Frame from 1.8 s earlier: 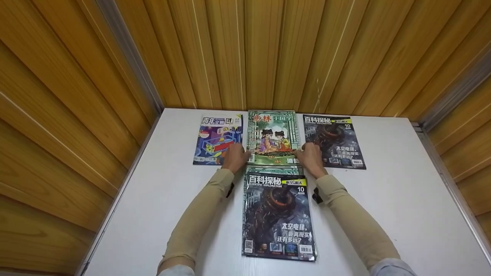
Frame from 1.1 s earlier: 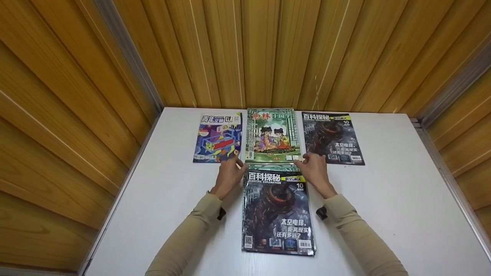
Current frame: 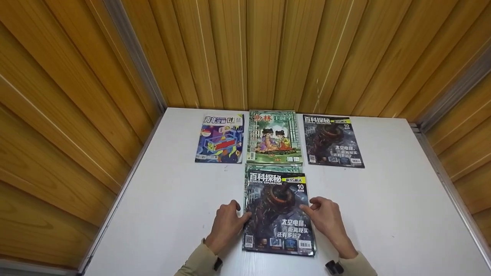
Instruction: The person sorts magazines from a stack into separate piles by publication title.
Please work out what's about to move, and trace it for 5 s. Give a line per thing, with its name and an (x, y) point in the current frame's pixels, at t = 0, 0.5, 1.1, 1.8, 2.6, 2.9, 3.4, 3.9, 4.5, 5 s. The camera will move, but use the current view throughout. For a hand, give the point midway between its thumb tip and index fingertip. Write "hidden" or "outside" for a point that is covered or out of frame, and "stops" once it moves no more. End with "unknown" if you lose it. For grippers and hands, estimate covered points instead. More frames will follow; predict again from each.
dark science magazine: (278, 212) (278, 211) (278, 211) (281, 212) (284, 213) (288, 214) (303, 201) (320, 181) (334, 162) (334, 149)
left hand: (250, 215) (254, 219) (254, 221) (256, 224) (260, 231) (265, 229) (280, 216) (297, 200) (310, 179) (313, 162)
right hand: (310, 206) (310, 222) (310, 224) (312, 225) (315, 225) (318, 225) (333, 213) (349, 193) (361, 172) (360, 156)

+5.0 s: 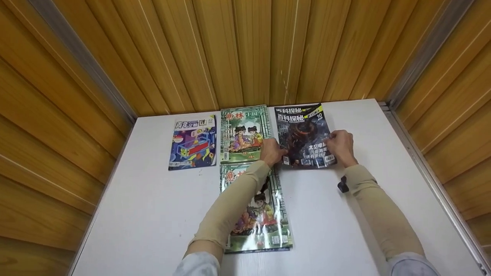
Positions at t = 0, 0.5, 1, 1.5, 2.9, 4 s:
left hand: (288, 154) (285, 145) (286, 147) (287, 147) (256, 176) (231, 228)
right hand: (332, 142) (331, 137) (331, 135) (334, 137) (285, 182) (285, 224)

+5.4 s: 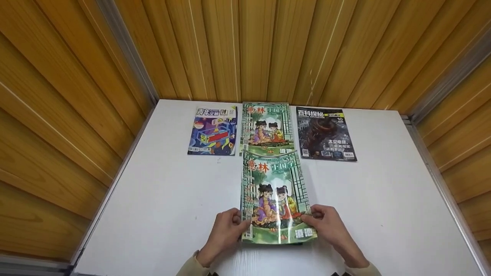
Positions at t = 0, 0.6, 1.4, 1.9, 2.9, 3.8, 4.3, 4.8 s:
green illustrated magazine: (276, 197) (274, 175) (270, 138) (270, 130) stops
left hand: (252, 224) (250, 200) (251, 160) (250, 149) (249, 145) (240, 148) (243, 163) (240, 200)
right hand: (306, 219) (302, 195) (300, 156) (297, 146) (294, 144) (299, 152) (300, 170) (300, 202)

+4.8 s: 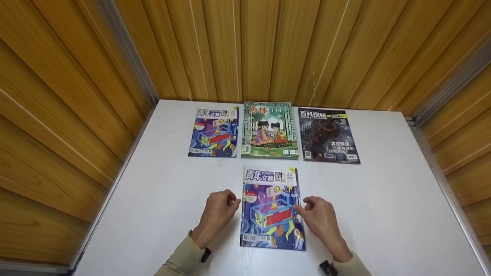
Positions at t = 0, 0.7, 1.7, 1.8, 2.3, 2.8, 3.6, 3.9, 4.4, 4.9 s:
purple cartoon magazine: (272, 206) (272, 206) (273, 206) (273, 206) (274, 205) (273, 205) (257, 183) (248, 170) (229, 147) (219, 137)
left hand: (242, 203) (241, 228) (251, 238) (252, 238) (253, 235) (252, 236) (236, 214) (227, 200) (212, 175) (205, 160)
right hand: (303, 206) (306, 226) (302, 233) (302, 233) (304, 232) (301, 234) (286, 210) (275, 195) (254, 170) (244, 156)

